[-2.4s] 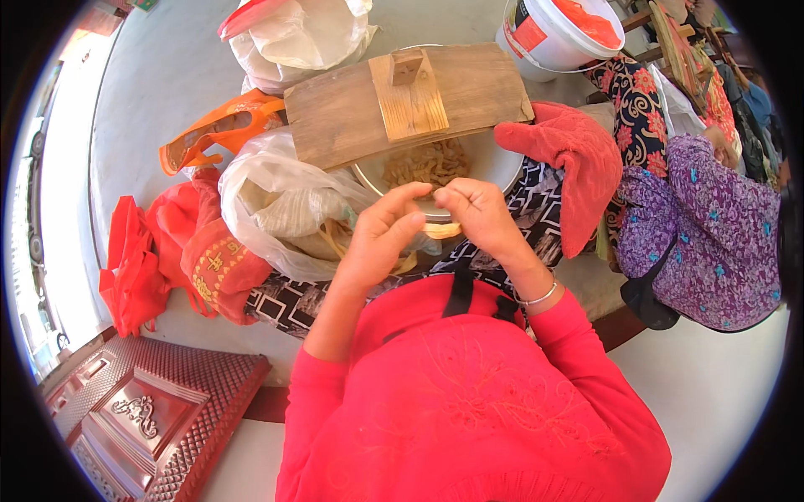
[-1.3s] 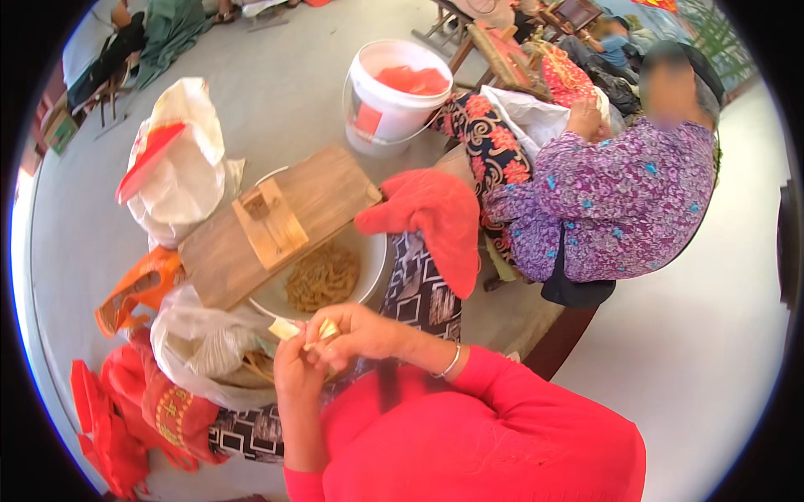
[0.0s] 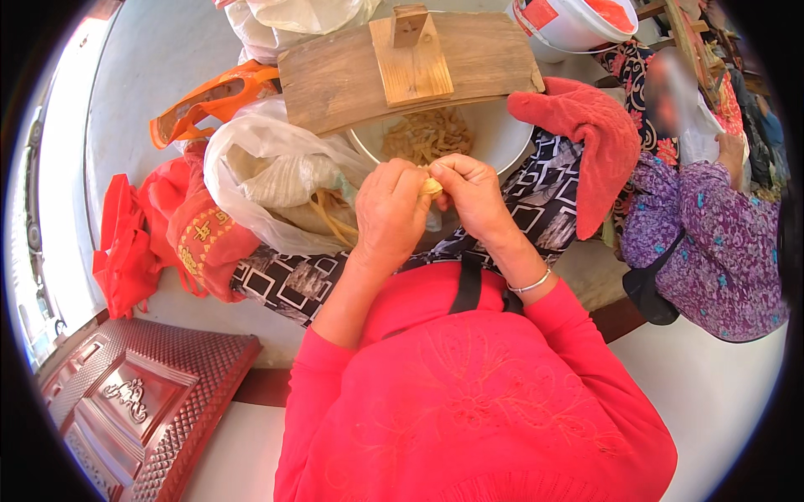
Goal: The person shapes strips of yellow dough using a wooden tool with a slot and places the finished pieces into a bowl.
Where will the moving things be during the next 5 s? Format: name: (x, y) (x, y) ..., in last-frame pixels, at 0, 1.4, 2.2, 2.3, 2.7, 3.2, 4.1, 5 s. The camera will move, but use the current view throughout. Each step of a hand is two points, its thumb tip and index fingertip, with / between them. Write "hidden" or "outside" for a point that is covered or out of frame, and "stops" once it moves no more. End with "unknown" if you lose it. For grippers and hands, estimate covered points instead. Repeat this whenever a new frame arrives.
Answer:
short yellow dough strip: (431, 186) (435, 168) (442, 169) (434, 177) (421, 159) hidden hidden hidden
long yellow dough strip: (332, 217) (332, 217) (332, 217) (335, 219) (348, 227) (362, 236) (293, 316) (401, 265)
left hand: (425, 185)/(421, 178) (432, 161)/(434, 158) (429, 192)/(424, 212) (417, 192)/(413, 214) (400, 151)/(400, 176) (322, 208)/(316, 207) (148, 382)/(210, 378) (284, 246)/(268, 223)
right hand: (431, 169)/(427, 168) (448, 176)/(429, 174) (457, 151)/(446, 147) (448, 166)/(434, 163) (436, 152)/(422, 153) (451, 165)/(455, 144) (421, 297)/(426, 289) (509, 280)/(511, 270)

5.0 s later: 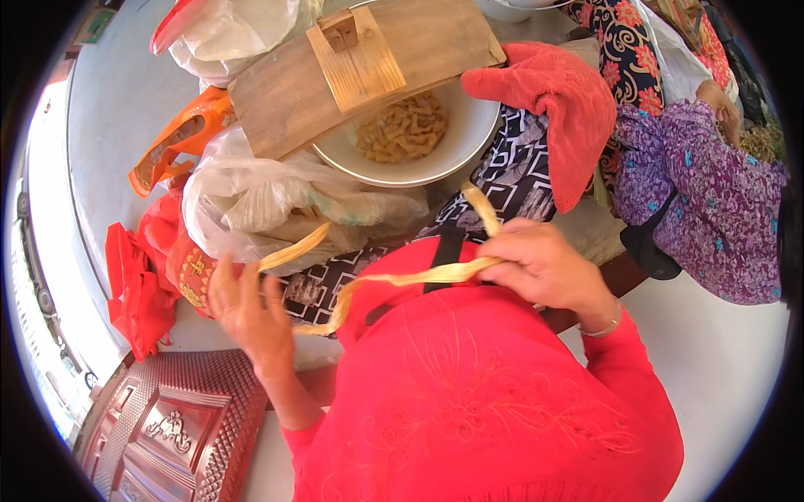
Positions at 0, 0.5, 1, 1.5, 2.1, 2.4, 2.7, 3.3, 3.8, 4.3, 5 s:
long yellow dough strip: (377, 280) (344, 278) (301, 247) (296, 251) (295, 253) (297, 251) (301, 250) (297, 253) (278, 268) (337, 236) (331, 202)
left hand: (273, 276)/(253, 258) (294, 296)/(298, 289) (391, 289)/(378, 242) (404, 183)/(392, 191) (421, 140)/(423, 138) (405, 158)/(403, 157) (408, 160)/(408, 128) (389, 122)/(394, 133) (365, 149)/(362, 143) (371, 122)/(365, 120) (333, 93)/(340, 86)
right hand: (487, 274)/(488, 263) (488, 257)/(490, 252) (463, 254)/(453, 244) (428, 185)/(441, 199) (411, 116)/(403, 101) (417, 136)/(420, 134) (416, 143)/(400, 152) (407, 137)/(398, 130) (418, 90)/(402, 79) (412, 127)/(416, 132) (389, 58)/(381, 62)

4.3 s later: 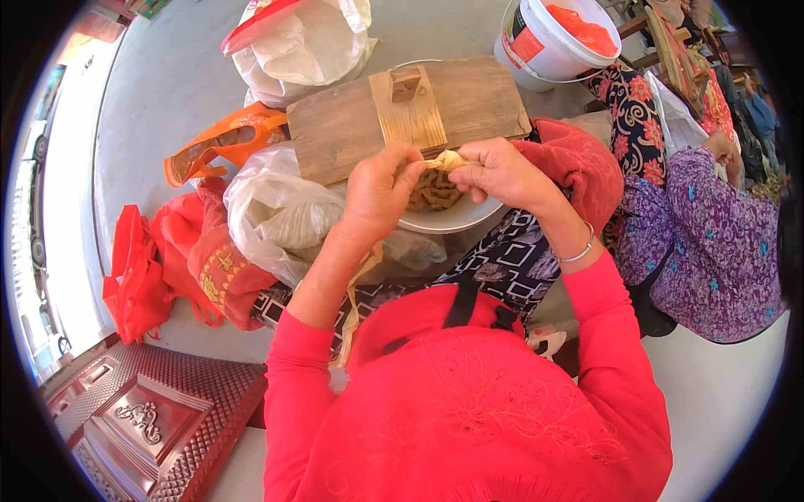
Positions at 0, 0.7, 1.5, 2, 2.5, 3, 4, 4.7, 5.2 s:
long yellow dough strip: (369, 261) (368, 230) (361, 240) (351, 234) (363, 244) (325, 277) (321, 272) (385, 232) (380, 234)
knotted yellow dough piece: hidden hidden hidden hidden (425, 192) (442, 188) (443, 202) (420, 134) (431, 131)
left hand: (419, 166)/(414, 163) (388, 134)/(394, 130) (352, 163)/(360, 163) (355, 171)/(362, 170) (358, 171)/(362, 167) (417, 199)/(417, 190) (425, 201)/(429, 191) (405, 138)/(405, 132) (384, 140)/(384, 141)
right hand: (453, 176)/(455, 181) (441, 113)/(433, 115) (442, 192)/(440, 184) (446, 170)/(445, 162) (427, 194)/(424, 186) (459, 218)/(452, 168) (454, 204)/(443, 183) (436, 132)/(437, 123) (444, 134)/(444, 125)

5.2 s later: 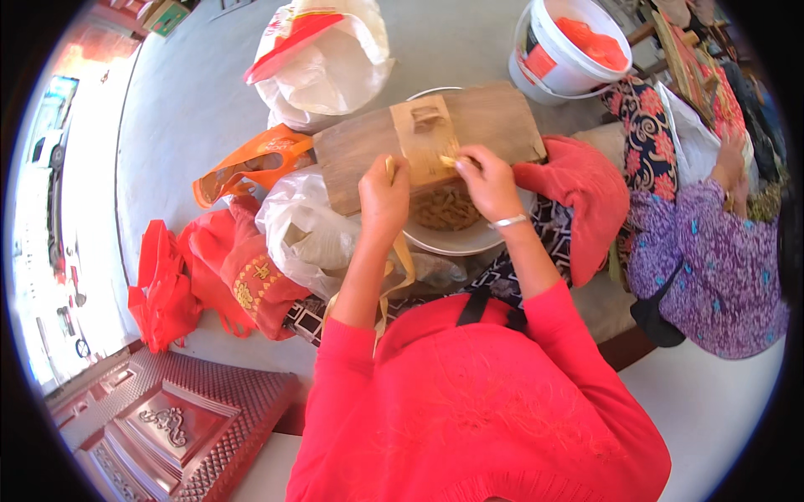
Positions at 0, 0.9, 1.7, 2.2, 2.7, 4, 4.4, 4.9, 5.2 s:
long yellow dough strip: (404, 257) (368, 244) (341, 281) (352, 268) (355, 265) (393, 263) (390, 261) (382, 284) (360, 267)
left hand: (406, 170)/(407, 170) (334, 175)/(340, 159) (474, 227)/(489, 218) (461, 232)/(460, 236) (465, 237)/(463, 209) (413, 174)/(417, 173) (403, 164)/(400, 163) (437, 202)/(442, 221) (473, 217)/(477, 207)
right hand: (462, 163)/(462, 154) (431, 224)/(439, 190) (481, 227)/(464, 204) (465, 216)/(460, 203) (458, 231)/(449, 226) (459, 159)/(455, 160) (462, 159)/(463, 156) (442, 261)/(433, 266) (463, 200)/(459, 183)

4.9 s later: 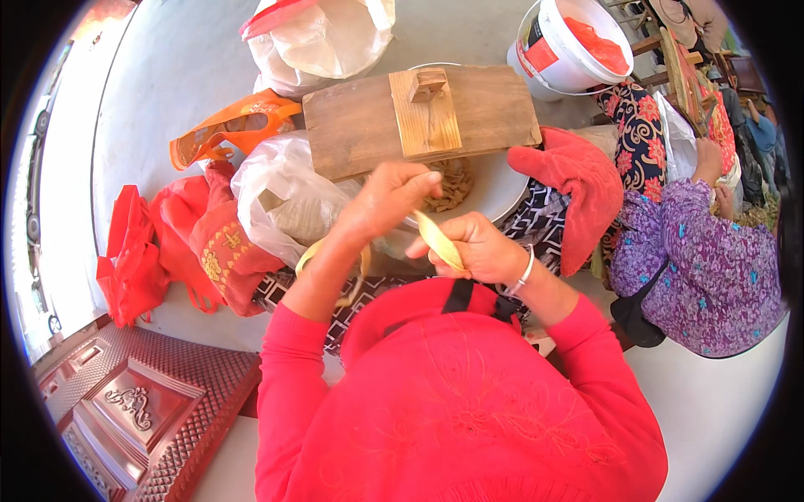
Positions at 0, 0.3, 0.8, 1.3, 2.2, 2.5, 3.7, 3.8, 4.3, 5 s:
long yellow dough strip: (364, 257) (341, 239) (339, 239) (342, 238) (375, 248) (372, 228) (342, 246) stops
left hand: (431, 173)/(433, 194) (468, 193)/(471, 183) (449, 210)/(450, 191) (436, 188)/(443, 197) (413, 160)/(414, 168) (409, 150)/(413, 149) (434, 178)/(449, 188) (448, 190)/(456, 193) (432, 207)/(437, 192) (438, 192)/(450, 203)
right hand: (432, 236)/(421, 241) (457, 174)/(454, 156) (452, 199)/(435, 206) (453, 194)/(450, 188) (473, 144)/(463, 135) (455, 137)/(449, 138) (449, 168)/(432, 161) (448, 166)/(441, 149) (442, 200)/(431, 211) (458, 182)/(455, 177)

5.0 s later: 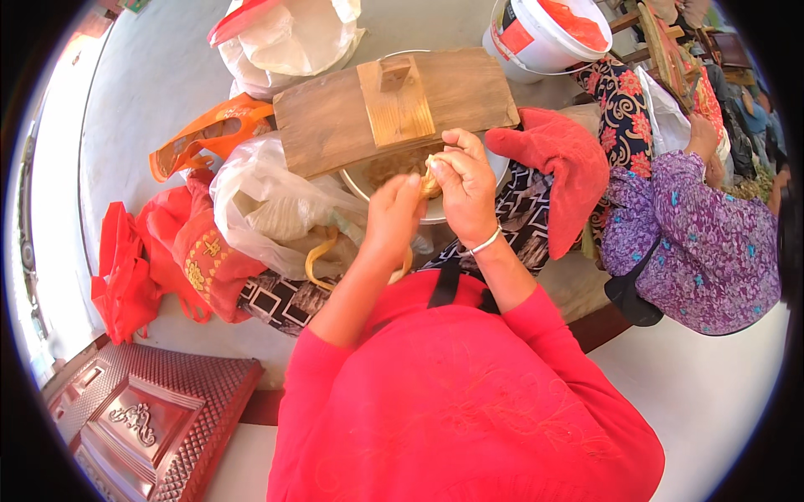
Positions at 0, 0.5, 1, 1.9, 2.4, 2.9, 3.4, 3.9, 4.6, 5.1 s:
long yellow dough strip: (320, 250) (316, 254) (357, 214) (447, 197) (423, 164) (419, 198) (422, 194) (405, 200) (409, 149) (385, 119)
left hand: (414, 181)/(428, 192) (411, 188)/(405, 185) (377, 123)/(378, 122) (416, 176)/(426, 187) (410, 175)/(405, 177) (416, 218)/(417, 215) (424, 203)/(420, 183) (390, 218)/(390, 215) (393, 154)/(398, 165) (367, 116)/(366, 120)
right hand: (434, 170)/(430, 165) (419, 178)/(413, 182) (423, 114)/(420, 112) (424, 220)/(402, 201) (423, 163)/(423, 167) (421, 194)/(417, 192) (418, 196)/(407, 193) (438, 174)/(435, 168) (436, 121)/(427, 121) (421, 117)/(419, 112)

